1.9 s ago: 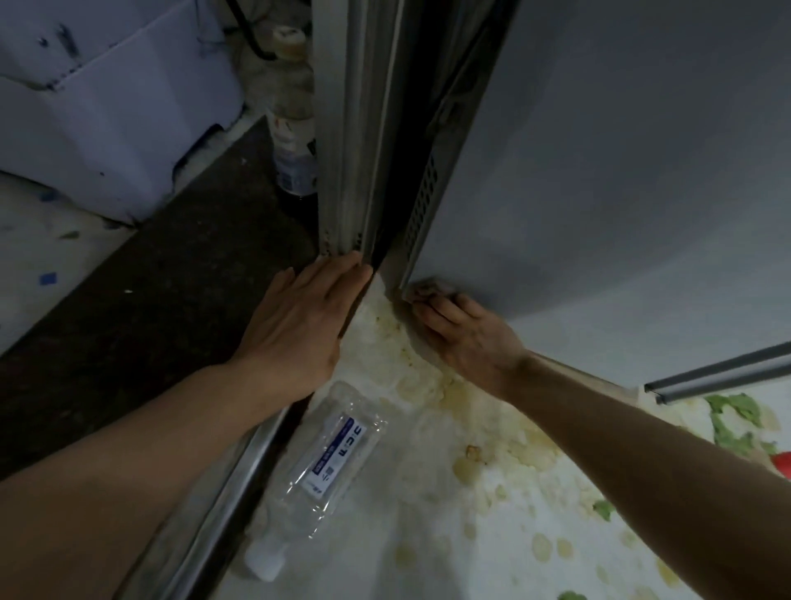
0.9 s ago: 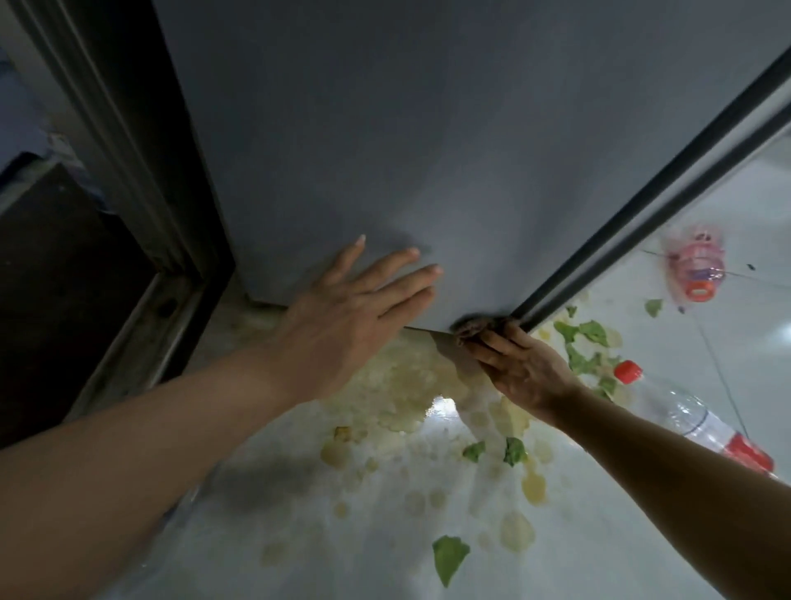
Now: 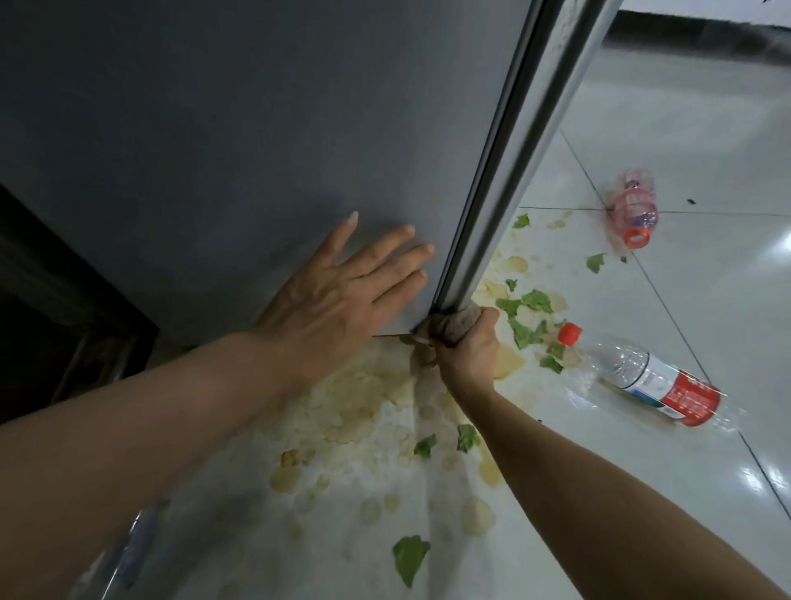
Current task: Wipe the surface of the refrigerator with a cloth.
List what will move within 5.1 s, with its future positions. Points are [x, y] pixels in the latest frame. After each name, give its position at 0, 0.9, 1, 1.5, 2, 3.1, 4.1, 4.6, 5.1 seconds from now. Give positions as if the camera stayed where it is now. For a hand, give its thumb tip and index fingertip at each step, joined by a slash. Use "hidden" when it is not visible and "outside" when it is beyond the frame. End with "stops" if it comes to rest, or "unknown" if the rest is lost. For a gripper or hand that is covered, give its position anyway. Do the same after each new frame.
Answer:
brown cloth: [452, 325] [530, 147] [551, 98] outside outside hidden hidden hidden hidden
left hand: [357, 292]/[411, 260] [373, 121]/outside [372, 28]/outside unknown
right hand: [427, 334]/[467, 321] [490, 164]/[570, 127] [512, 114]/[600, 70] outside outside unknown

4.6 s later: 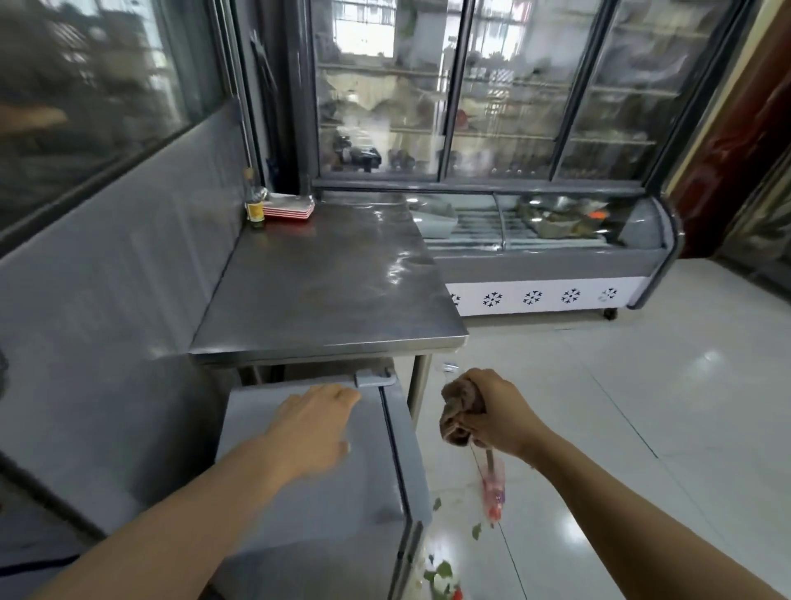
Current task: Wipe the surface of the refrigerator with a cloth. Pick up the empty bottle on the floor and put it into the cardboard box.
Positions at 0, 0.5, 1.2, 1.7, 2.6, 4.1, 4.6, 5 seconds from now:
brown cloth: [460, 408] [428, 302] [423, 310] [423, 310] hidden hidden hidden hidden
left hand: [354, 433]/[363, 380] [395, 330]/[391, 315] [364, 374]/[354, 349] outside/[268, 567] outside outside outside outside
right hand: [468, 414]/[455, 392] [435, 299]/[426, 286] [421, 360]/[406, 327] [383, 577]/[366, 506] outside outside outside outside

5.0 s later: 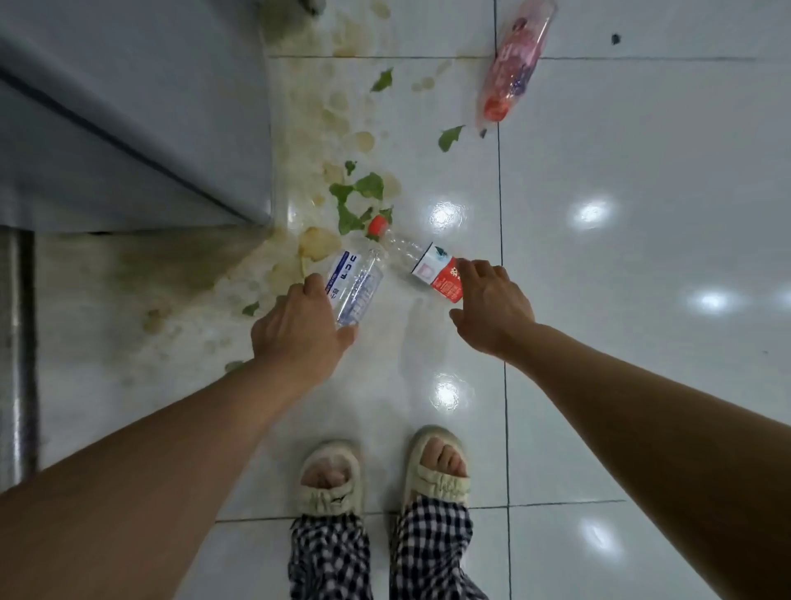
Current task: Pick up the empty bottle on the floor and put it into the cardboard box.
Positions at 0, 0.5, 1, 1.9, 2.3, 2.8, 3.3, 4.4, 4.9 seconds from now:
clear bottle with blue label and white cap: [349, 289] [353, 267] [410, 131] outside [477, 34] [489, 31] [484, 40] stops
water bottle with red label and red cap: [429, 264] [425, 264] [535, 159] [632, 10] [566, 63] [565, 60] [566, 53] stops
left hand: [356, 318]/[319, 282] [356, 290]/[328, 262] [412, 168]/[377, 125] outside [490, 47]/[463, 23] [509, 36]/[485, 5] outside unknown
right hand: [453, 307]/[459, 258] [443, 287]/[451, 253] [533, 191]/[577, 158] [630, 11]/[665, 13] [561, 69]/[589, 64] [580, 61]/[607, 46] outside unknown

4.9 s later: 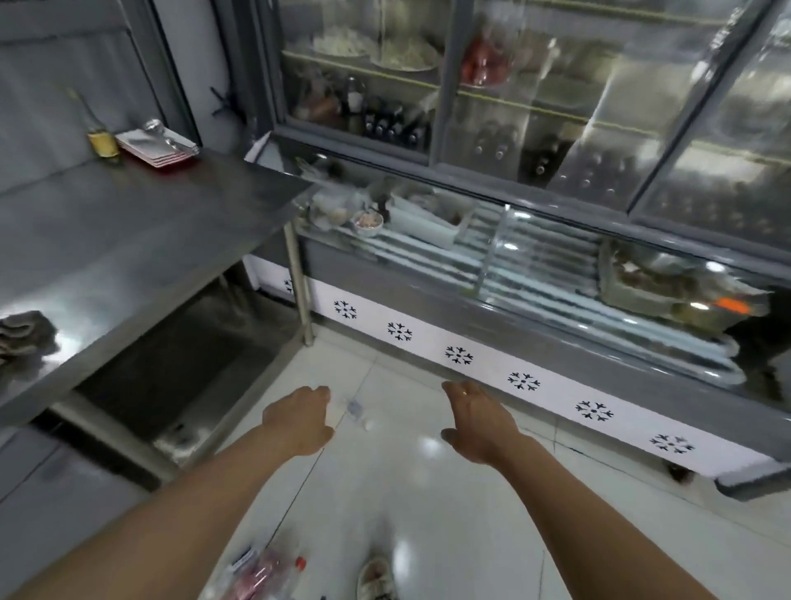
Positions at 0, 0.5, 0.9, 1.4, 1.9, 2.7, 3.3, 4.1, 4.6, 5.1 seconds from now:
water bottle with red label and red cap: [289, 581] [289, 581] [289, 581] [289, 581] [289, 581] [289, 581] [289, 581] outside outside outside
clear bottle with blue label and white cap: [358, 413] [358, 413] [358, 413] [358, 413] [356, 409] [291, 456] [256, 536] [253, 557] [234, 574] outside
left hand: [334, 421]/[327, 393] [324, 354]/[310, 342] [334, 366]/[313, 362] [339, 421]/[316, 420] [341, 463]/[320, 458] [301, 517]/[275, 533] [291, 581]/outside [262, 595]/outside outside outside
right hand: [441, 427]/[446, 381] [388, 330]/[382, 304] [363, 322]/[353, 311] [358, 385]/[352, 374] [351, 418]/[353, 393] [296, 462]/[277, 443] [262, 545]/[233, 535] [263, 563]/[230, 565] [246, 576]/[206, 581] outside

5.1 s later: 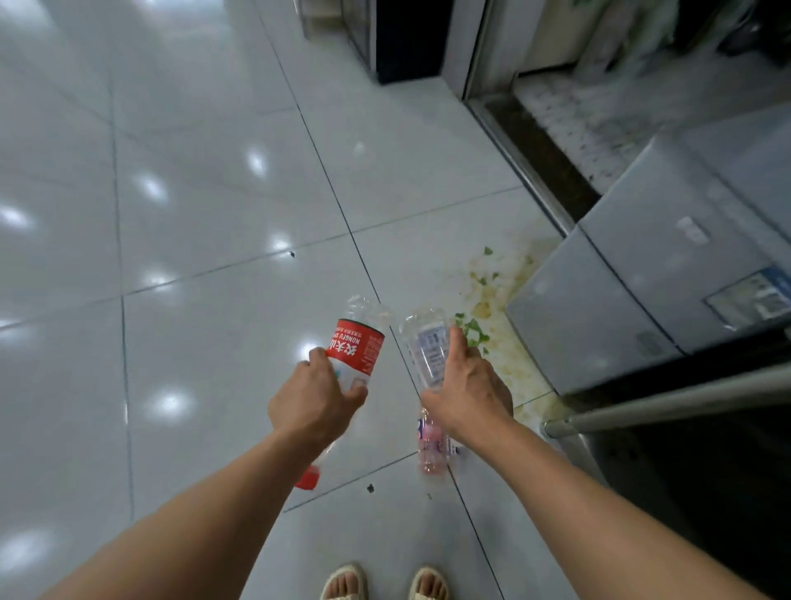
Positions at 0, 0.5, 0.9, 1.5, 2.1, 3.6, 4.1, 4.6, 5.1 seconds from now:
water bottle with red label and red cap: [345, 377] [179, 210] outside hidden hidden hidden hidden hidden hidden
clear bottle with blue label and white cap: [433, 356] [414, 195] outside hidden hidden hidden hidden hidden hidden
left hand: [365, 378]/[330, 359] [172, 200]/[98, 145] unknown
right hand: [430, 386]/[453, 321] [418, 262]/[458, 99] outside unknown

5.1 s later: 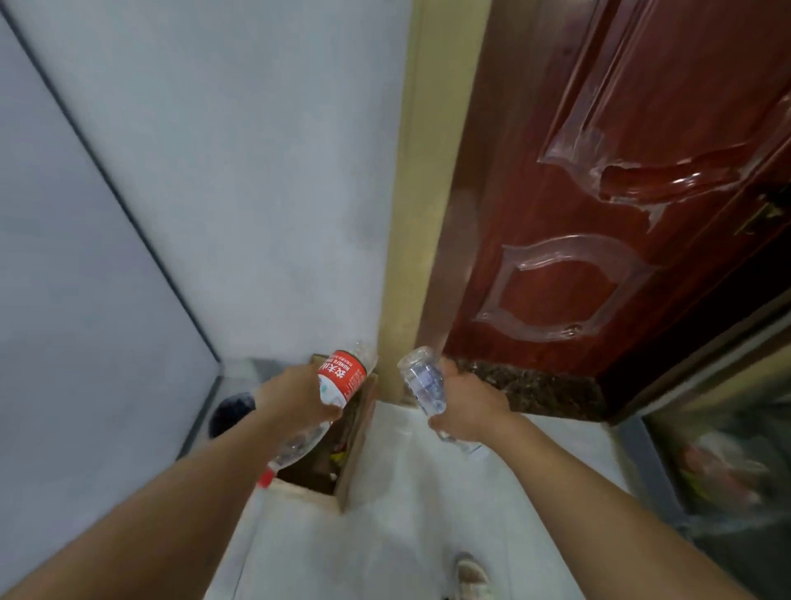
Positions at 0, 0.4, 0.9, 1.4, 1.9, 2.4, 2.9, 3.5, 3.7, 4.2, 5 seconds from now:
water bottle with red label and red cap: [326, 396] [321, 409] [305, 431] [312, 425] [319, 426] [319, 437] [316, 442] [316, 442] [316, 442] [316, 442] hidden
clear bottle with blue label and white cap: [429, 388] [415, 348] [364, 356] [341, 369] [334, 393] [327, 410] [332, 422] [332, 422] [332, 422] hidden hidden
left hand: [343, 409]/[320, 373] [344, 404]/[300, 397] [324, 419]/[287, 430] [321, 411]/[298, 431] [324, 414]/[308, 432] [327, 432]/[310, 444] [321, 415]/[306, 419] [263, 382]/[236, 376] [242, 372]/[209, 364] [230, 387]/[164, 391] outside
right hand: [430, 417]/[441, 366] [423, 363]/[408, 326] [372, 366]/[355, 339] [344, 378]/[331, 355] [333, 402]/[326, 385] [332, 419]/[328, 404] [334, 407]/[319, 392] [295, 353]/[265, 336] [285, 339]/[247, 318] [260, 321]/[200, 311] outside

